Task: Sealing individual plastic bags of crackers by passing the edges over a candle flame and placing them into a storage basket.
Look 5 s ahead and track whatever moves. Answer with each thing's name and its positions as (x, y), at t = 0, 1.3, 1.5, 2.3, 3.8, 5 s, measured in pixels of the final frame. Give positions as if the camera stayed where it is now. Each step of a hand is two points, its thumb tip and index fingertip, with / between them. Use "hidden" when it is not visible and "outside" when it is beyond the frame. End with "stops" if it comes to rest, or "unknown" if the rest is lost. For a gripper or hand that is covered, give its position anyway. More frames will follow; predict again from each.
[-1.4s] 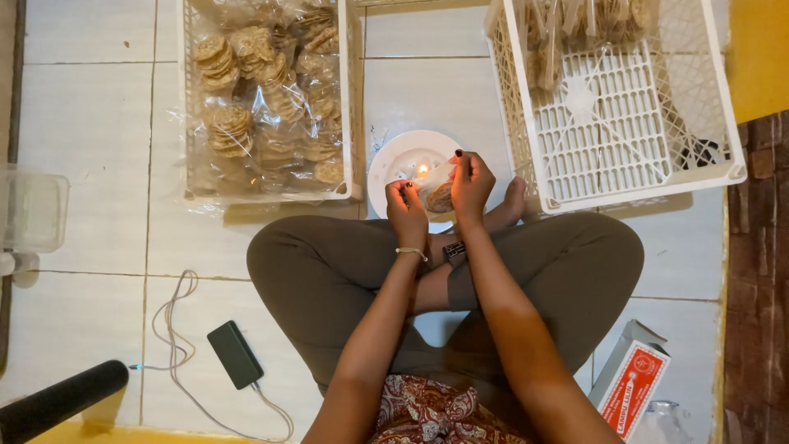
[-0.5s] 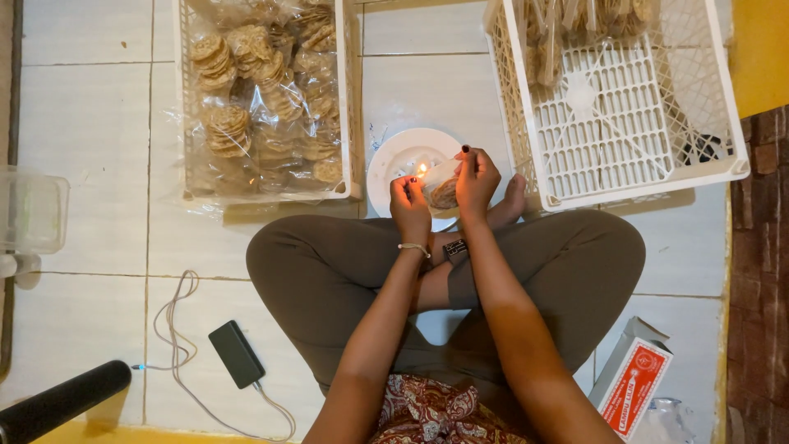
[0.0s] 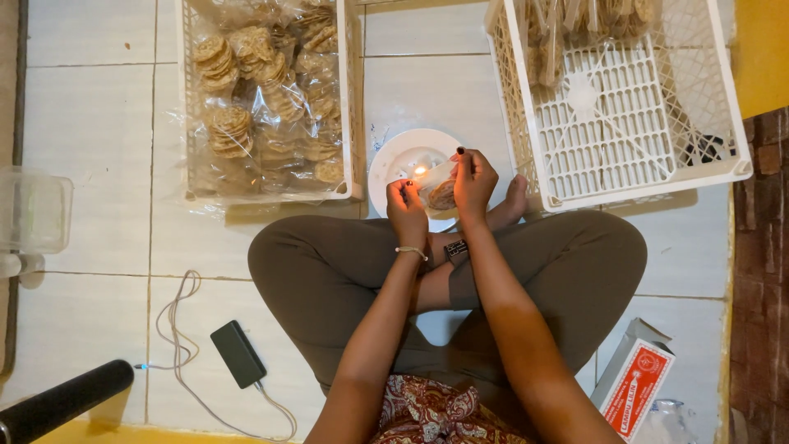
clear plastic bag of round crackers: (439, 190) (440, 188) (436, 193) (475, 240) (494, 323) (491, 304)
left hand: (408, 183)/(410, 184) (410, 181)/(412, 182) (404, 186)/(408, 186) (450, 269)/(431, 251) (511, 405)/(400, 365) (495, 340)/(479, 338)
right hand: (463, 148)/(452, 162) (463, 147)/(452, 159) (457, 150)/(447, 163) (549, 242)/(513, 243) (595, 375)/(550, 336) (564, 350)/(529, 317)

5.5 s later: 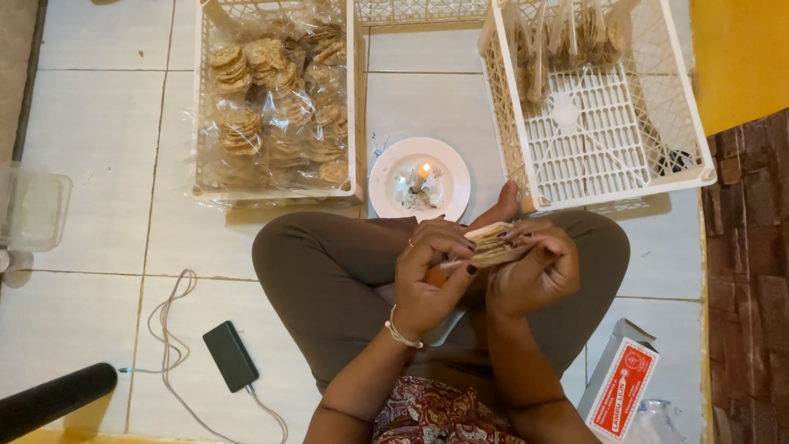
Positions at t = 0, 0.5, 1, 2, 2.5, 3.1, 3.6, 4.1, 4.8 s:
clear plastic bag of round crackers: (492, 244) (457, 225) (443, 205) (443, 193) (439, 191) stops
left hand: (481, 263)/(470, 254) (428, 207)/(431, 207) (422, 188)/(419, 186) (421, 175)/(419, 175) (417, 173)/(415, 174) (414, 175)/(413, 175) (412, 175)/(409, 174) (418, 173)/(416, 170) (412, 181)/(410, 178)
right hand: (561, 245)/(524, 245) (502, 186)/(482, 203) (476, 167)/(462, 179) (478, 162)/(464, 170) (473, 157)/(459, 167) (469, 157)/(456, 167) (466, 157)/(453, 167) (476, 156)/(460, 166) (466, 156)/(453, 167)

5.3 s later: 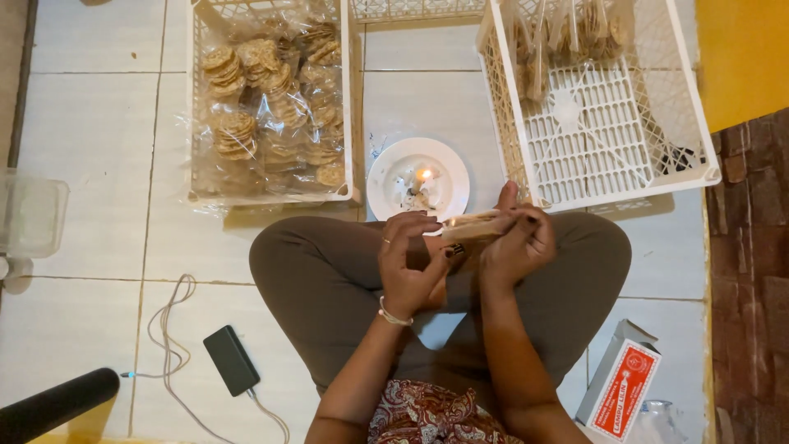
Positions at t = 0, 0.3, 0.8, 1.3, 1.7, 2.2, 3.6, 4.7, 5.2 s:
clear plastic bag of round crackers: (476, 227) (499, 266) (498, 281) (495, 276) (494, 279) (488, 279) (476, 266) (450, 231) (436, 201)
left hand: (453, 245)/(441, 227) (471, 301)/(452, 277) (463, 312)/(447, 300) (461, 321)/(424, 283) (485, 339)/(420, 274) (498, 342)/(408, 268) (434, 246)/(454, 210) (428, 222)/(431, 208) (406, 200)/(405, 200)
right hand: (539, 209)/(515, 222) (595, 283)/(549, 269) (595, 306)/(551, 290) (591, 299)/(549, 288) (587, 297)/(545, 282) (576, 297)/(533, 281) (547, 216)/(505, 200) (467, 183)/(459, 189) (447, 170)/(445, 167)

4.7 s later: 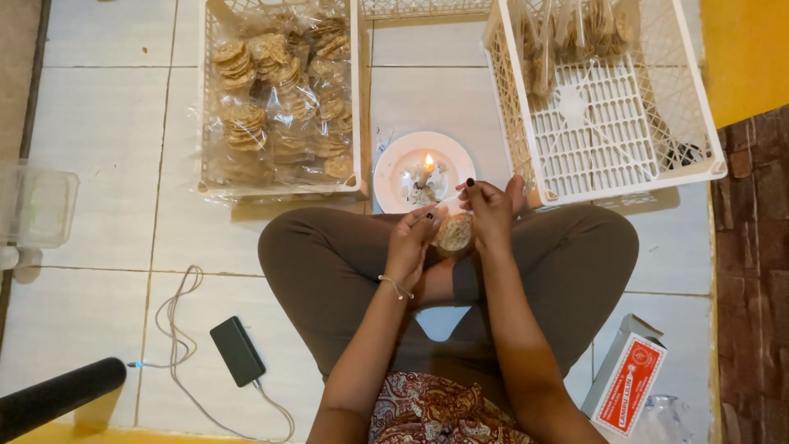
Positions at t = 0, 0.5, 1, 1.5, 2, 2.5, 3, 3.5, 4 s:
clear plastic bag of round crackers: (452, 228) (438, 199) (450, 186) (454, 187) (455, 183) (449, 187) (435, 196) (429, 202) (428, 204)
left hand: (431, 219)/(434, 205) (408, 198)/(408, 198) (418, 183)/(419, 185) (421, 179)/(423, 181) (423, 175)/(426, 177) (417, 182)/(419, 184) (400, 196)/(402, 196) (396, 209)/(398, 210) (395, 215)/(396, 219)
right hand: (470, 180)/(462, 187) (450, 168)/(448, 165) (471, 155)/(471, 151) (476, 153)/(474, 150) (477, 152)/(477, 149) (470, 155)/(469, 153) (450, 160)/(450, 158) (441, 167)/(438, 165) (434, 167)/(440, 161)

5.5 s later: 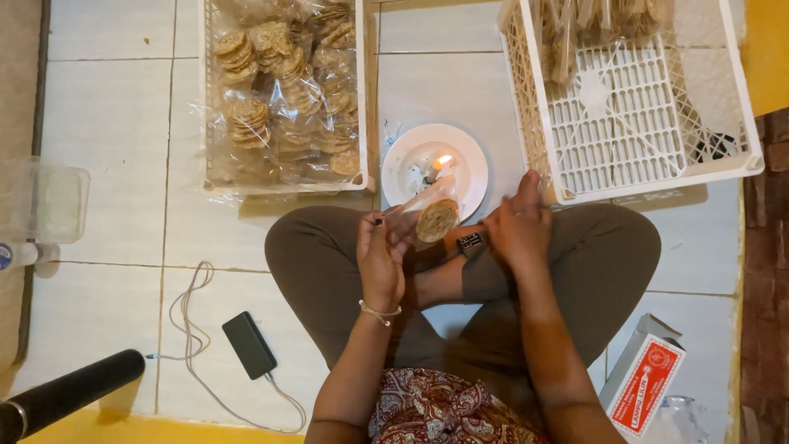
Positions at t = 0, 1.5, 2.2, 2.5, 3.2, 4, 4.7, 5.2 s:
clear plastic bag of round crackers: (434, 216) (481, 270) (478, 266) (477, 263) (473, 264) (476, 263) (500, 245) (499, 262)
left hand: (376, 220)/(380, 216) (433, 263)/(443, 268) (448, 261)/(453, 265) (445, 260)/(455, 266) (436, 251)/(446, 254) (423, 232)/(428, 233) (471, 238)/(469, 227) (452, 239)/(456, 194)
right hand: (483, 219)/(506, 198) (470, 279)/(482, 218) (456, 266)/(462, 248) (455, 266)/(459, 250) (496, 244)/(496, 248) (516, 239)/(519, 239) (534, 229)/(522, 232) (550, 230)/(537, 226)

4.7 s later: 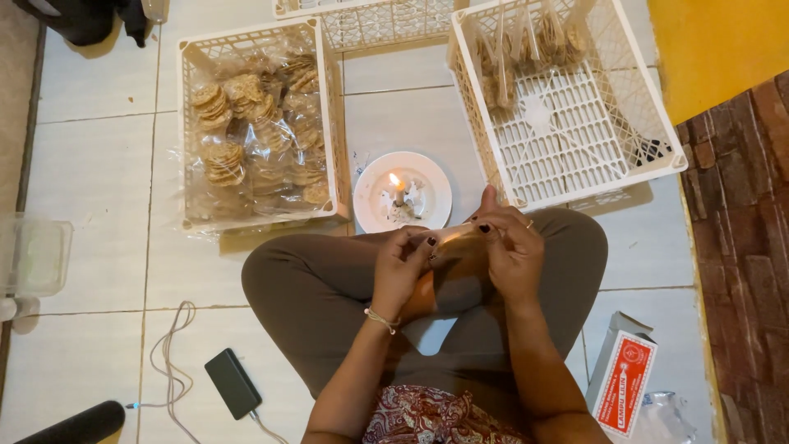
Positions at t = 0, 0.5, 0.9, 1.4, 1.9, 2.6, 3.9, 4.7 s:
clear plastic bag of round crackers: (457, 241) (457, 255) (453, 255) (462, 248) (467, 248) (451, 243) (423, 215) (420, 202)
left hand: (433, 241)/(431, 232) (414, 240)/(415, 202) (417, 239)/(408, 207) (436, 248)/(427, 224) (365, 224)/(377, 246) (428, 242)/(431, 243) (399, 215)/(403, 216) (398, 207)/(403, 208)
right hand: (481, 219)/(471, 222) (494, 218)/(483, 217) (489, 218)/(478, 216) (510, 215)/(501, 213) (516, 216)/(507, 212) (475, 221)/(491, 203) (431, 183)/(428, 184) (429, 172)/(439, 158)

